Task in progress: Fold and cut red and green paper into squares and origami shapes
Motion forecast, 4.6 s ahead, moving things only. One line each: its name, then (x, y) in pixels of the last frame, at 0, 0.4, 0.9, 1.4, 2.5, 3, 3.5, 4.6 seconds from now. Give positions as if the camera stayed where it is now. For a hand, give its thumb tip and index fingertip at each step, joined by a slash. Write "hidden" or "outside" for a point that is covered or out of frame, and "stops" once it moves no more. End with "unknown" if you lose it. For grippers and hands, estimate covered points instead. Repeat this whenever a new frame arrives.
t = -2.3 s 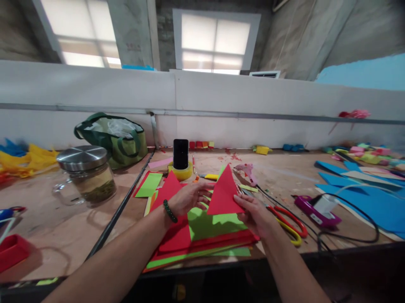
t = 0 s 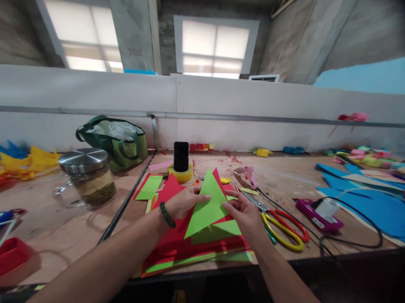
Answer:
red and green folded paper triangles: (208, 206) (159, 158) (154, 183) (167, 194) (172, 190) stops
large green paper sheet: (218, 229) (218, 229) (218, 229) (218, 229) (223, 212) (224, 215) (223, 216) (209, 215)
left hand: (218, 201)/(217, 200) (167, 160)/(167, 155) (159, 182)/(159, 177) (172, 191)/(171, 183) (190, 258)/(196, 221) (198, 256)/(202, 234) (202, 251)/(205, 237) (191, 226)/(187, 235)
right hand: (220, 201)/(223, 193) (231, 203)/(230, 197) (185, 200)/(185, 198) (215, 211)/(212, 206) (209, 250)/(210, 223) (220, 253)/(217, 238) (215, 239)/(209, 238) (226, 228)/(223, 219)

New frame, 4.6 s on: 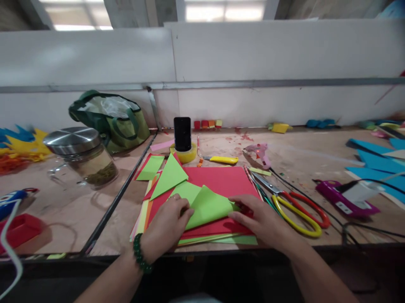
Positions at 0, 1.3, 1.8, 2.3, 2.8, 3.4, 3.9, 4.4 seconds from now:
large green paper sheet: (202, 206) (196, 207) (194, 206) (189, 236) (202, 241) (224, 208) (230, 217) (227, 221)
left hand: (191, 208)/(187, 217) (185, 209)/(184, 215) (186, 209)/(186, 209) (202, 213)/(195, 209) (212, 217)/(210, 211) (216, 177)/(210, 184) (216, 192)/(211, 197) (211, 200)/(203, 207)
right hand: (230, 212)/(227, 201) (202, 200)/(210, 197) (202, 199)/(213, 199) (205, 218)/(222, 221) (215, 223)/(231, 228) (265, 176)/(258, 167) (273, 177)/(279, 166) (285, 176)/(291, 165)

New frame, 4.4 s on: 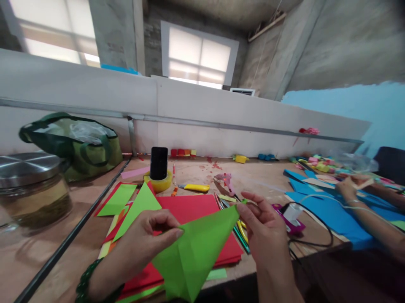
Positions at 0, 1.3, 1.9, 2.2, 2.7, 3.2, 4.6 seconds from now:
large green paper sheet: (193, 248) (190, 260) (181, 251) (178, 235) (172, 237) (171, 239) (171, 241)
left hand: (182, 231)/(175, 240) (182, 229)/(174, 237) (180, 215)/(174, 220) (178, 211)/(172, 214) (169, 215)/(169, 218) stops
right hand: (237, 204)/(241, 194) (240, 201)/(249, 190) (218, 199)/(223, 189) (204, 201)/(210, 193) (202, 207)/(205, 203) (199, 213)/(199, 217) (181, 250)/(186, 256)

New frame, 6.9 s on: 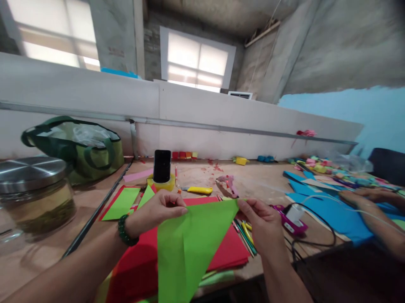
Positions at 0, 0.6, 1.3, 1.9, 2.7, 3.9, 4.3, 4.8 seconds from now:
large green paper sheet: (190, 240) (174, 242) (171, 236) (167, 240) (170, 241) (188, 227) (185, 230) (184, 228)
left hand: (188, 211)/(180, 215) (186, 219)/(189, 214) (187, 301)/(180, 266) (168, 297)/(167, 273) outside/(161, 279) (153, 230)/(170, 229) (163, 245)/(158, 255) (162, 233)/(145, 244)
right hand: (237, 200)/(235, 202) (210, 218)/(213, 223) (210, 218)/(213, 224) (167, 269)/(171, 260) (210, 226)/(221, 224) (213, 224)/(201, 224) (202, 244)/(202, 249) (198, 233)/(210, 240)

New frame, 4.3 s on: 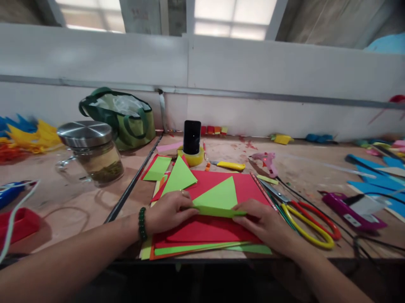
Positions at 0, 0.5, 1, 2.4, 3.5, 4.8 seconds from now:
left hand: (198, 209)/(192, 216) (195, 198)/(180, 205) (194, 198)/(181, 205) (191, 200)/(185, 194) (185, 210)/(182, 215) (181, 211)/(182, 217)
right hand: (237, 217)/(236, 221) (231, 205)/(245, 215) (230, 207)/(244, 215) (232, 208)/(243, 216) (228, 207)/(214, 196) (258, 223)/(241, 224)

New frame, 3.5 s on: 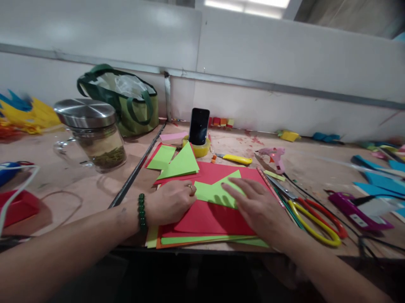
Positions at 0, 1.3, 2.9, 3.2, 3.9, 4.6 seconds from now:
large green paper sheet: (220, 190) (225, 192) (223, 194) (225, 195) (226, 195) (230, 204)
green-handled craft knife: (292, 212) (292, 212) (292, 212) (292, 212) (286, 206) (298, 218)
left hand: (190, 201)/(188, 206) (187, 202)/(188, 208) (186, 204)/(192, 211) (189, 206)/(187, 217) (225, 205)/(218, 190) (229, 207)/(216, 205)
right hand: (236, 200)/(222, 189) (266, 218)/(248, 218) (243, 223)/(235, 224) (301, 224)/(289, 218) (294, 215)/(292, 217) (321, 234)/(313, 228)

